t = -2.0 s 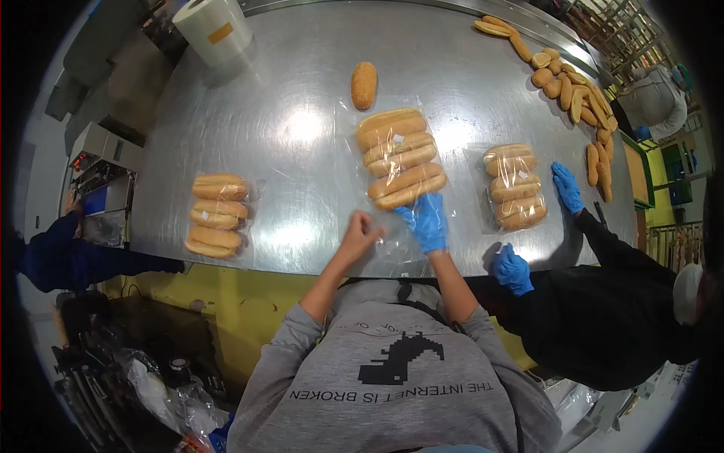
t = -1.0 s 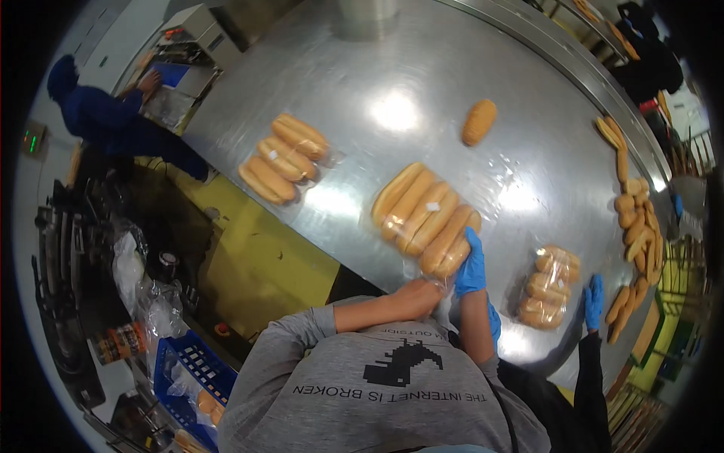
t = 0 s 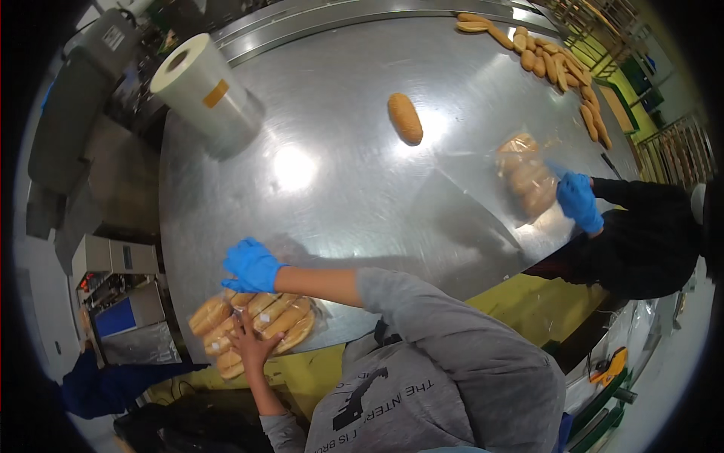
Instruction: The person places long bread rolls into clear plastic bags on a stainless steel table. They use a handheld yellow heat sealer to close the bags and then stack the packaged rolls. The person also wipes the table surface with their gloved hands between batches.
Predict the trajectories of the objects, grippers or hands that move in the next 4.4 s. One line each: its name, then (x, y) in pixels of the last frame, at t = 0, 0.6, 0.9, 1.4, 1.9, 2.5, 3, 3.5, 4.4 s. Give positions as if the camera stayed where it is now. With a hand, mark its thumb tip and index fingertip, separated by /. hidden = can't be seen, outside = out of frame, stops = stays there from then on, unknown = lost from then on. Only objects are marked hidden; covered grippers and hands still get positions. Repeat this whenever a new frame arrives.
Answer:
clear bag of long bread rolls: (278, 317) (255, 307) stops
clear bag of long bread rolls: (526, 176) (508, 178) (503, 181) (463, 213) (369, 265) (328, 274) (321, 276) stops
clear bag of long bread rolls: (223, 331) (209, 337) stops
left hand: (284, 338)/(246, 307) (405, 192)/(389, 173) (490, 150)/(474, 144) (465, 246)/(442, 238) (404, 294)/(396, 289) (362, 304)/(373, 296) (354, 307)/(366, 298) (354, 311)/(364, 301) (358, 317)/(363, 309)
right hand: (230, 286)/(235, 266) (533, 200)/(541, 212) (524, 196)/(527, 202) (491, 191)/(485, 178) (356, 240)/(344, 221) (300, 259)/(294, 241) (293, 259)/(288, 241) (289, 263)/(284, 245) (378, 236)/(383, 221)

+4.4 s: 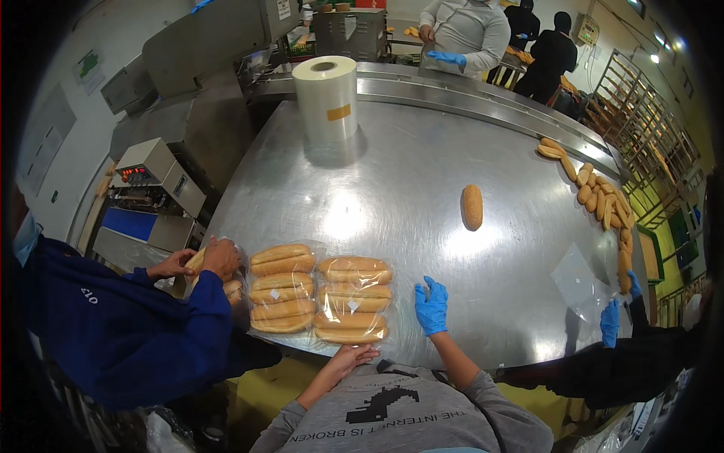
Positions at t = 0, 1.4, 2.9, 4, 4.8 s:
left hand: (369, 345)/(374, 343) (369, 345)/(374, 343) (369, 344)/(375, 342) (363, 342)/(369, 341) (335, 349)/(336, 346)
right hand: (419, 289)/(428, 279) (413, 295)/(421, 283) (414, 294)/(420, 282) (368, 300)/(382, 279) (528, 354)/(543, 352)

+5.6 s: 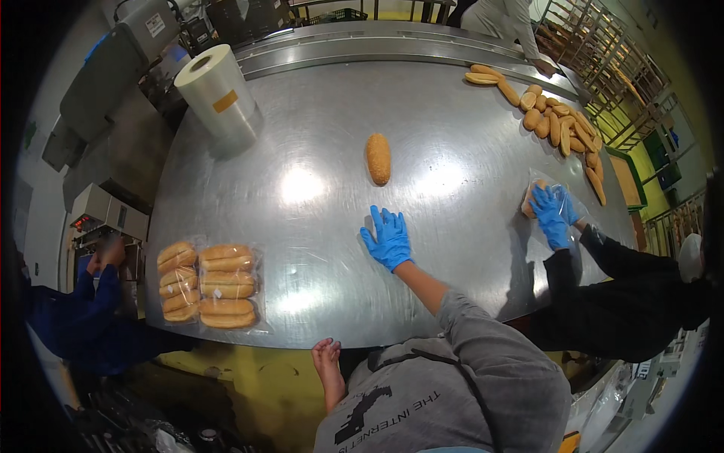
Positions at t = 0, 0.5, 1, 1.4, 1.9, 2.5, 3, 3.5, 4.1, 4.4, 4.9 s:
left hand: (325, 346)/(326, 342) (317, 362)/(318, 359) (282, 402)/(283, 398) (295, 423)/(297, 419) (255, 418)/(255, 414) (253, 411)/(255, 407) (263, 414)/(268, 413) (239, 402)/(242, 405) (228, 389)/(232, 390) (199, 406)/(194, 410) (205, 424)/(205, 415)
right hand: (366, 231)/(378, 207) (372, 223)/(381, 205) (265, 281)/(261, 266) (247, 412)/(240, 411) (199, 373)/(196, 369) (220, 380)/(226, 380) (249, 418)/(258, 418) (232, 408)/(241, 408) (217, 400)/(226, 408) (229, 412)/(235, 419) (196, 425)/(201, 432)

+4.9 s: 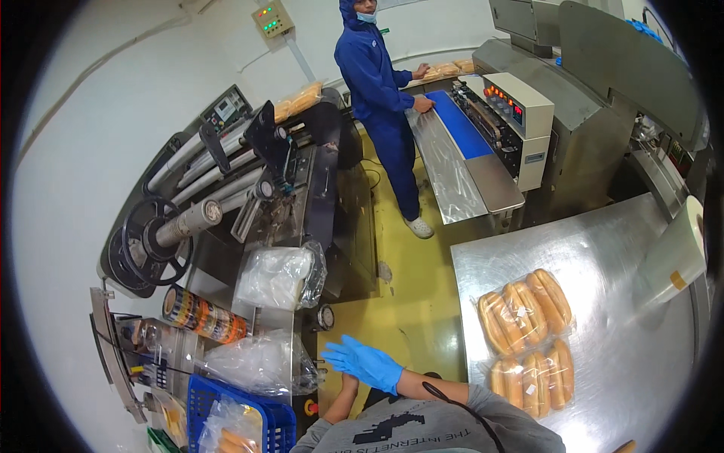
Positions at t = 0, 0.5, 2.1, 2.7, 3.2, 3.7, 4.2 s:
left hand: (349, 350)/(356, 338) (329, 363)/(356, 353) unknown
right hand: (346, 346)/(333, 341) (356, 367)/(352, 345) outside outside unknown

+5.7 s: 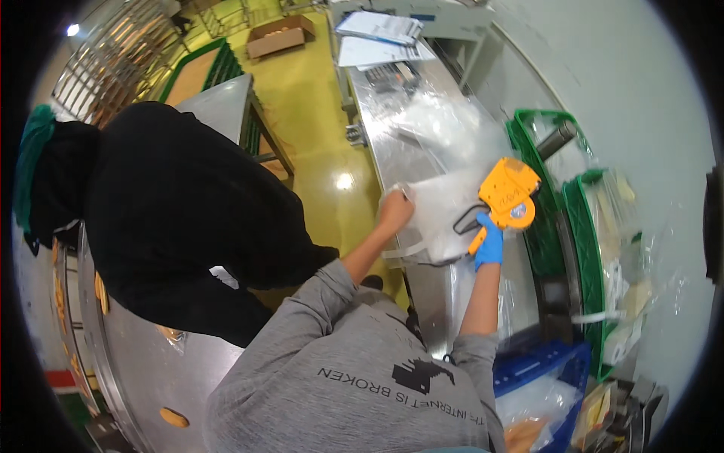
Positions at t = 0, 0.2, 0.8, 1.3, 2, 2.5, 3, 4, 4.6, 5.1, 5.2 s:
yellow handheld label gun: (507, 196) (514, 200) (512, 194) (548, 196) (191, 391) (221, 400) (210, 368) (189, 380) (183, 397) (233, 439) (242, 442)
empty clear plastic bags: (441, 212) (440, 212) (336, 260) (310, 408) (210, 407) (237, 413) (238, 413) (238, 421) (228, 408) (261, 441) (264, 440)
left hand: (412, 192)/(409, 195) (405, 173)/(407, 179) (242, 231)/(263, 183) (248, 424)/(254, 388) (245, 444)/(251, 441) (263, 444)/(269, 448) (250, 441)/(261, 444) (233, 439)/(238, 444) (209, 424)/(211, 423) outside outside
right hand: (480, 218)/(489, 209) (483, 216)/(492, 210) (484, 211)/(492, 204) (484, 206)/(485, 199) (235, 414)/(219, 407) (231, 394)/(219, 390) (233, 374)/(222, 364) (224, 397)/(217, 390) (218, 414)/(208, 405) (235, 430)/(230, 425) (239, 429)/(236, 420)

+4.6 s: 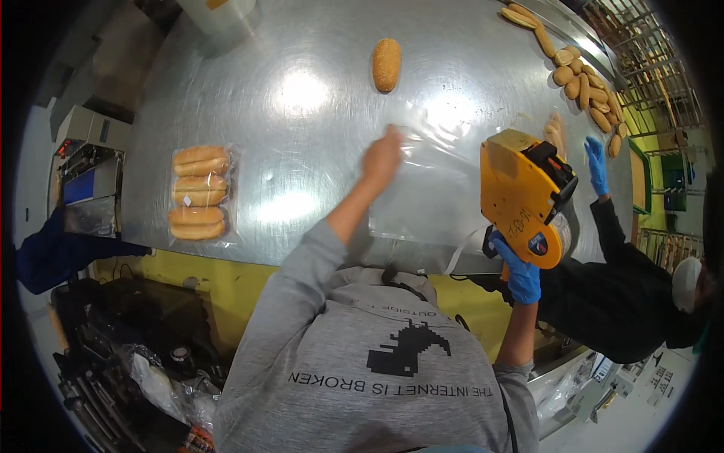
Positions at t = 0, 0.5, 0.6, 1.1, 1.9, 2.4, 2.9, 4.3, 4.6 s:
yellow handheld label gun: (525, 198) (387, 181) (369, 184) (492, 277) (495, 375) (486, 389) (489, 386) (541, 378) (476, 301)
empty clear plastic bags: (424, 181) (341, 191) (342, 194) (416, 174) (537, 156) hidden hidden hidden hidden
empty clear plastic bag: hidden hidden hidden hidden (513, 336) (513, 336) (514, 340) (477, 183) (257, 102)
left hand: (399, 136)/(391, 131) (301, 162)/(295, 164) (303, 163)/(296, 166) (398, 160)/(383, 132) (566, 269)/(566, 268) (543, 320)/(545, 309) (538, 318)/(539, 310) (492, 111)/(494, 130) (189, 14)/(212, 8)
right hand: (496, 243)/(503, 227) (424, 211)/(423, 197) (415, 209)/(419, 199) (469, 310)/(477, 300) (485, 344)/(487, 343) (484, 360)/(489, 361) (486, 358)/(490, 359) (501, 350)/(507, 340) (385, 294)/(409, 270)

